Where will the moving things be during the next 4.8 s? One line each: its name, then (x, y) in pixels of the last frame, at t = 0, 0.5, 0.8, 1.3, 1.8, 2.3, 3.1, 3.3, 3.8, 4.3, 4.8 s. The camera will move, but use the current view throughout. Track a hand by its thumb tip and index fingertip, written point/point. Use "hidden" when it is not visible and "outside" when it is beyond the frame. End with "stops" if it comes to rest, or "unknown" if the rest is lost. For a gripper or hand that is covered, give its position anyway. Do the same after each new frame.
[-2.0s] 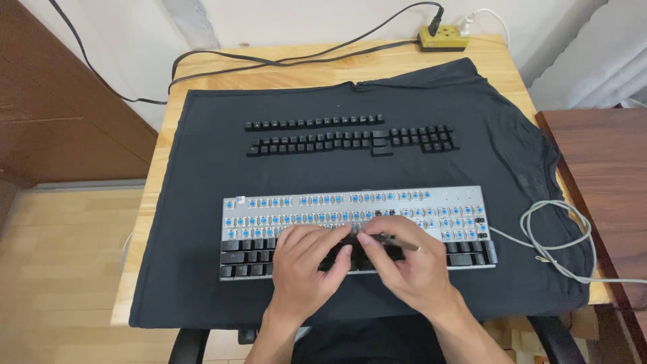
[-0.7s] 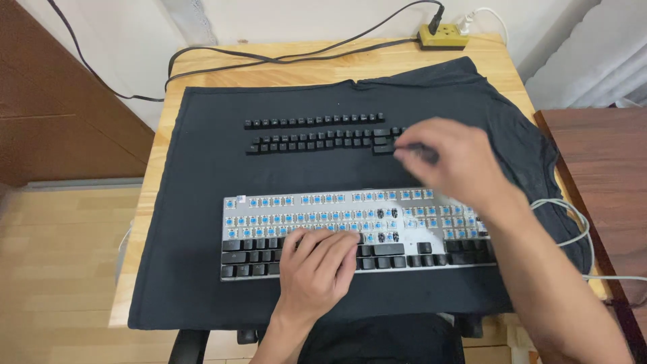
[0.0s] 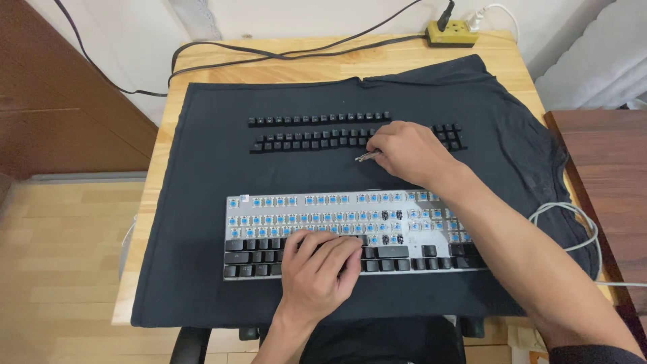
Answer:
metal keycap puller: (372, 155) (380, 149) (392, 147) (389, 215) (385, 219) (379, 225) (359, 242) (366, 239) (376, 244) (370, 246) (378, 242)
black keycap: (363, 240) (363, 240) (363, 240) (363, 240) (363, 240) (363, 240) (356, 243) (354, 244) stops
left hand: (355, 244)/(359, 243) (365, 250)/(363, 247) (365, 246)/(365, 244) (351, 238)/(356, 239) (343, 239)/(350, 235) (342, 241)/(349, 237) (343, 240)/(347, 238) (344, 240)/(349, 236) (362, 250)/(348, 237) (348, 252)/(344, 247) (345, 247)/(348, 237)
right hand: (377, 156)/(372, 151) (374, 150)/(370, 142) (404, 162)/(383, 140) (379, 225)/(371, 218) (375, 232)/(373, 229) (371, 236)/(371, 232) (360, 247)/(355, 242) (366, 244)/(361, 242) (367, 246)/(361, 242) (358, 251)/(355, 246) (358, 243)/(365, 231)

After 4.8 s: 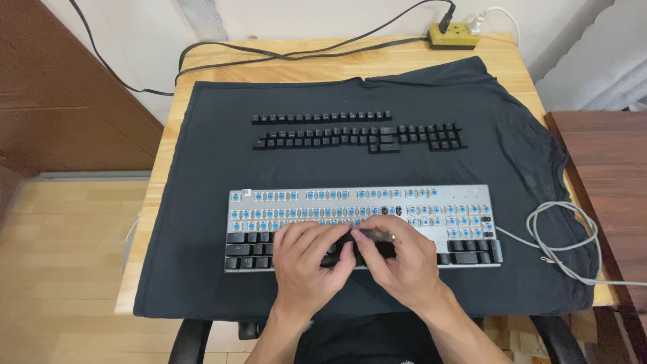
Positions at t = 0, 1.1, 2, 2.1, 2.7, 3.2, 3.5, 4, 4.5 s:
metal keycap puller: (377, 235) (373, 248) (361, 158) (360, 157) (363, 153) (354, 145) (367, 202) (375, 205) (366, 215)
black keycap: (350, 235) (348, 233) hidden hidden hidden hidden (362, 149) stops
left hand: (345, 239)/(348, 230) (345, 237)/(342, 229) (341, 236)/(345, 231) (341, 236)/(345, 231) (341, 236)/(346, 233) (355, 240)/(356, 235) (350, 240)/(348, 231) (331, 237)/(338, 228) (331, 237)/(338, 229)
right hand: (358, 235)/(364, 224) (353, 241)/(348, 226) (375, 159)/(366, 146) (374, 159)/(367, 145) (364, 153)/(358, 148) (365, 157)/(350, 141) (361, 211)/(354, 194) (364, 219)/(365, 200) (355, 225)/(357, 213)

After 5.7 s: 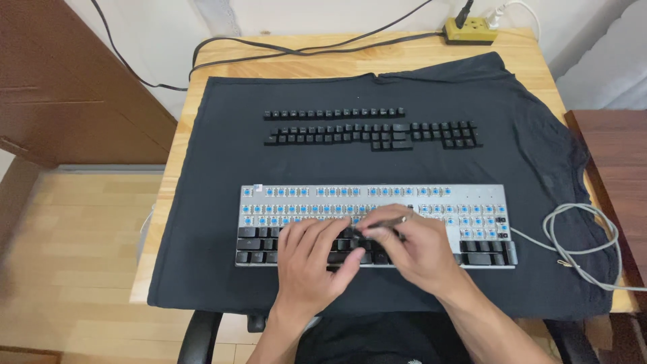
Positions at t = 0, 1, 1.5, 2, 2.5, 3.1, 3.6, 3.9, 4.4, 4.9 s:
metal keycap puller: (387, 222) (376, 239) (386, 241) (363, 250) (391, 124) (366, 147) (373, 115) (379, 189) (377, 201) (358, 230)
black keycap: (357, 233) (347, 234) (346, 234) (344, 234) hidden hidden (366, 145) stops
left hand: (361, 247)/(348, 223) (345, 239)/(344, 228) (347, 238)/(344, 228) (339, 239)/(338, 230) (341, 239)/(342, 230) (341, 239)/(343, 231) (357, 242)/(358, 234) (355, 241)/(355, 232) (341, 235)/(343, 229) (321, 238)/(337, 226)
right hand: (369, 230)/(364, 231) (354, 238)/(355, 228) (375, 232)/(366, 223) (350, 237)/(343, 225) (391, 133)/(392, 121) (369, 150)/(362, 143) (389, 130)/(371, 110) (367, 203)/(371, 193) (360, 218)/(365, 205) (344, 240)/(344, 229)

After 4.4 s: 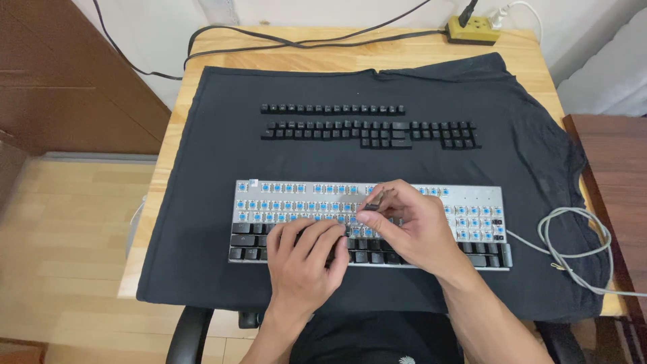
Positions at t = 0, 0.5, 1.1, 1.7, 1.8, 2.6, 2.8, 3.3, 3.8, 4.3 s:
metal keycap puller: (377, 200) (358, 229) (347, 229) (351, 232) (352, 233) (374, 232) (370, 234) (378, 233) (360, 256) (352, 242)
left hand: (340, 234)/(342, 228) (319, 236)/(335, 224) (311, 232)/(332, 221) (314, 234)/(334, 222) (315, 233)/(334, 222) (347, 238)/(338, 228) (348, 238)/(335, 233) (336, 238)/(338, 222) stops
right hand: (360, 217)/(365, 204) (343, 239)/(343, 227) (345, 236)/(341, 228) (350, 232)/(341, 227) (351, 231)/(341, 227) (351, 238)/(346, 228) (350, 240)/(345, 230) (347, 234)/(350, 224) (348, 237)/(341, 233) (346, 234)/(340, 222)

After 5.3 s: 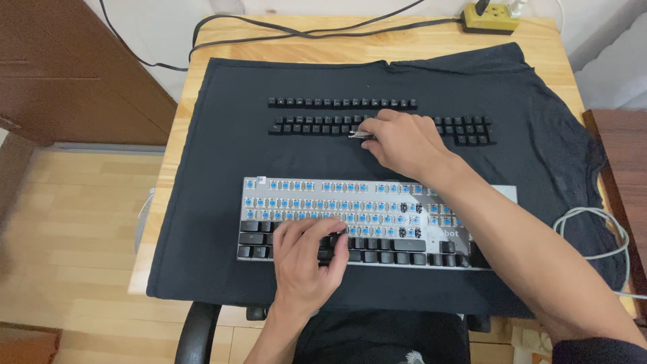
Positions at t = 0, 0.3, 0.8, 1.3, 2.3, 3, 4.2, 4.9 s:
metal keycap puller: (362, 134) (367, 114) (350, 167) (362, 184) (325, 243) (342, 226) (338, 237) (372, 243)
black keycap: hidden hidden hidden (338, 228) hidden hidden (320, 239) (328, 231)
left hand: (341, 232)/(341, 225) (345, 231)/(347, 226) (339, 234)/(336, 218) (323, 231)/(329, 222) (319, 238)/(325, 222) (323, 235)/(327, 223) (332, 247)/(319, 235) (314, 230)/(320, 224)
right hand: (367, 144)/(365, 133) (365, 134)/(368, 112) (344, 188)/(333, 178) (344, 201)/(348, 197) (320, 244)/(312, 238) (334, 231)/(332, 230) (318, 245)/(327, 237) (342, 237)/(340, 230)

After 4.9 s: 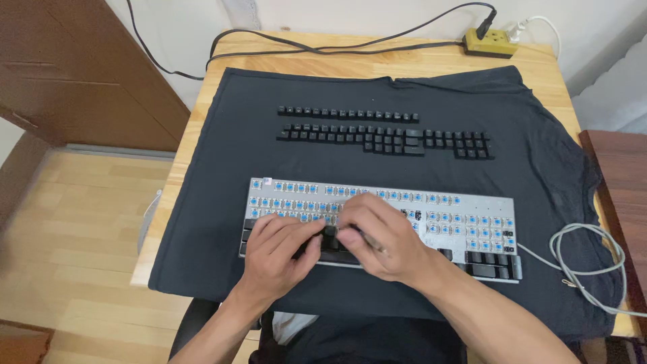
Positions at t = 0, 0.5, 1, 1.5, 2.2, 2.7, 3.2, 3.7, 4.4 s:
metal keycap puller: (371, 242) (339, 252) (339, 247) (355, 226) (360, 152) (357, 138) (350, 195) (341, 206) (321, 228)
black keycap: (330, 232) (317, 231) (318, 229) (330, 220) hidden hidden (351, 148) stops
left hand: (315, 230)/(322, 224) (315, 232)/(314, 221) (319, 236)/(318, 224) (321, 236)/(322, 221) (320, 238)/(323, 224) (323, 244)/(328, 231) (314, 235)/(316, 224) (310, 232)/(314, 223) (307, 230)/(311, 223)
right hand: (343, 234)/(341, 229) (321, 231)/(315, 227) (323, 230)/(315, 231) (335, 227)/(327, 218) (361, 153)/(360, 148) (354, 154)/(353, 132) (337, 209)/(346, 214) (334, 215)/(339, 219) (317, 232)/(306, 221)

